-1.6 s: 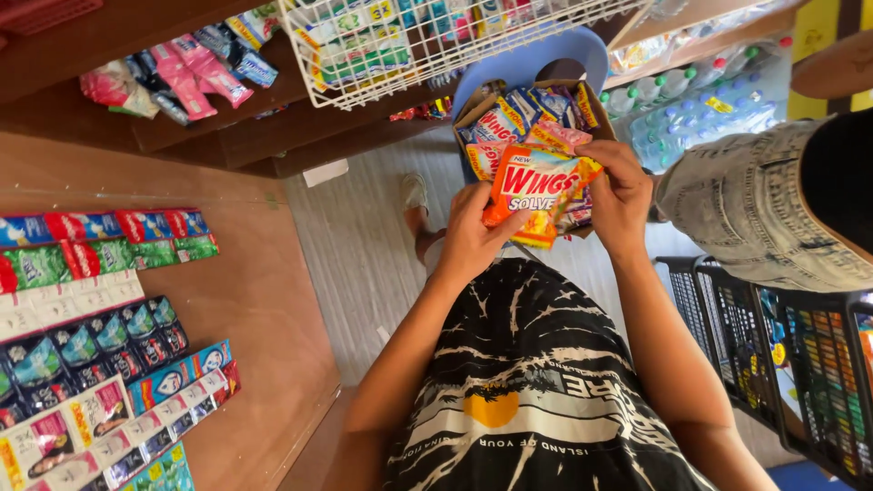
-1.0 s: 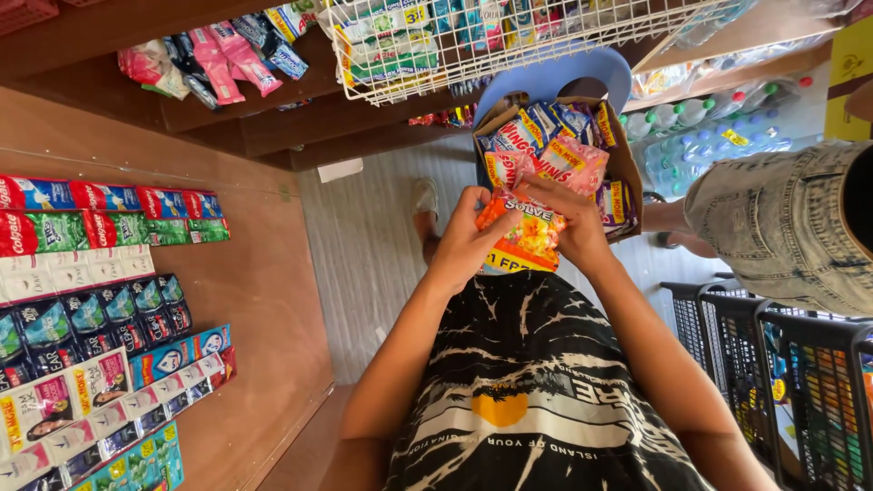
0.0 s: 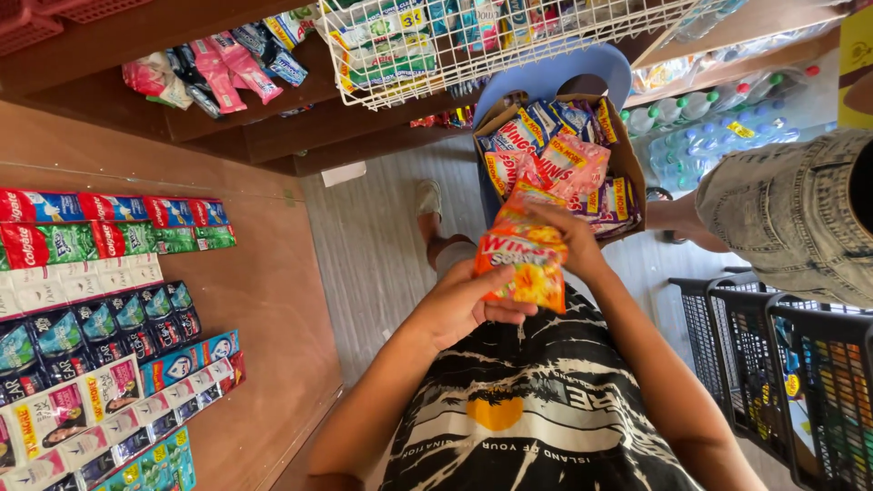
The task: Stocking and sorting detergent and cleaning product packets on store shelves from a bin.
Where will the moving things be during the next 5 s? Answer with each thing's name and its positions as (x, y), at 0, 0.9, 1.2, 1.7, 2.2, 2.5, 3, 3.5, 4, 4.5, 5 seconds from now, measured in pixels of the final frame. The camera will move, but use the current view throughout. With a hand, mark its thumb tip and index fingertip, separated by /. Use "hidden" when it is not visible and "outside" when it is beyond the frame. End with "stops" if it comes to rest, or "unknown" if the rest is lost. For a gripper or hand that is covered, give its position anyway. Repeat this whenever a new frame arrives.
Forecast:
orange Wings Solve detergent sachet strip: (524, 255) (525, 261) (521, 271) (521, 274) (527, 274) (533, 257) (535, 253) (538, 259) (543, 262) (547, 249) (456, 192)
left hand: (511, 275)/(532, 271) (512, 285)/(523, 273) (519, 278)/(524, 262) (520, 286)/(528, 278) (521, 289)/(529, 264) (522, 260)/(518, 243) (535, 258)/(524, 228) (523, 253)/(529, 241) (535, 262)/(535, 248) (555, 280)/(539, 234) (473, 207)/(463, 185)
right hand: (531, 240)/(528, 206) (539, 226)/(544, 191) (530, 243)/(534, 200) (530, 265)/(527, 226) (542, 254)/(542, 224) (549, 256)/(535, 232) (555, 255)/(543, 240) (562, 252)/(552, 238) (570, 249)/(556, 246) (597, 219)/(580, 212) (517, 280)/(516, 253)

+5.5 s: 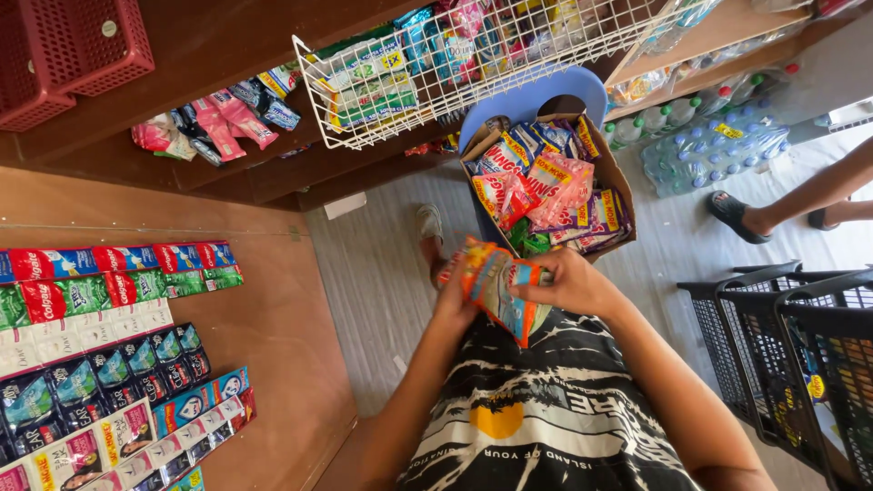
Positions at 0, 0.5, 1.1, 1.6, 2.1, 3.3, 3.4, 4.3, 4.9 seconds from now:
orange Wings Solve detergent sachet strip: (499, 286) (453, 237) (521, 265) (511, 289) (516, 294) (504, 277) (503, 274) (456, 223) (448, 261)
left hand: (460, 255)/(478, 249) (420, 232)/(433, 215) (500, 273)/(500, 248) (497, 273)/(480, 245) (503, 277)/(502, 255) (487, 272)/(471, 247) (488, 268)/(463, 242) (452, 238)/(427, 205) (395, 244)/(406, 224)
right hand: (514, 289)/(513, 276) (538, 259)/(542, 251) (542, 247)/(535, 235) (520, 259)/(514, 234) (521, 269)/(512, 238) (557, 292)/(532, 227) (530, 294)/(527, 227) (524, 287)/(512, 244) (546, 307)/(534, 251)

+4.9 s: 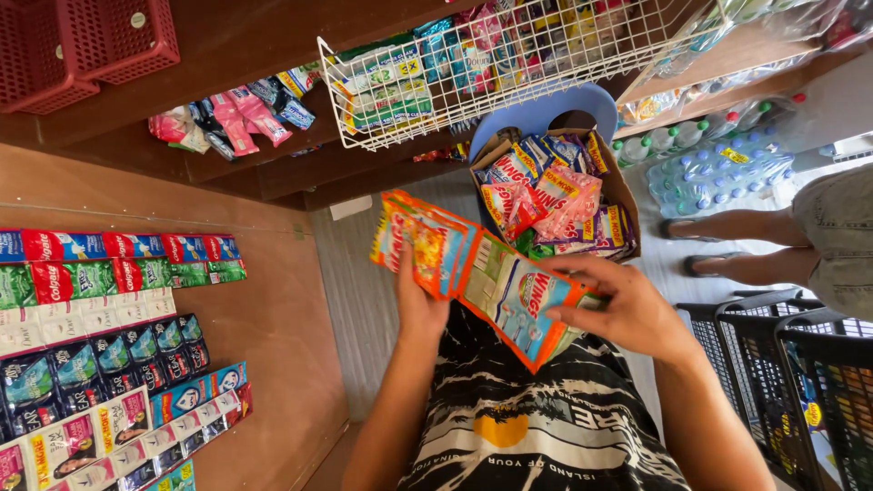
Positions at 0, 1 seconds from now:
right hand: (553, 317)/(545, 262) (571, 297)/(564, 275)

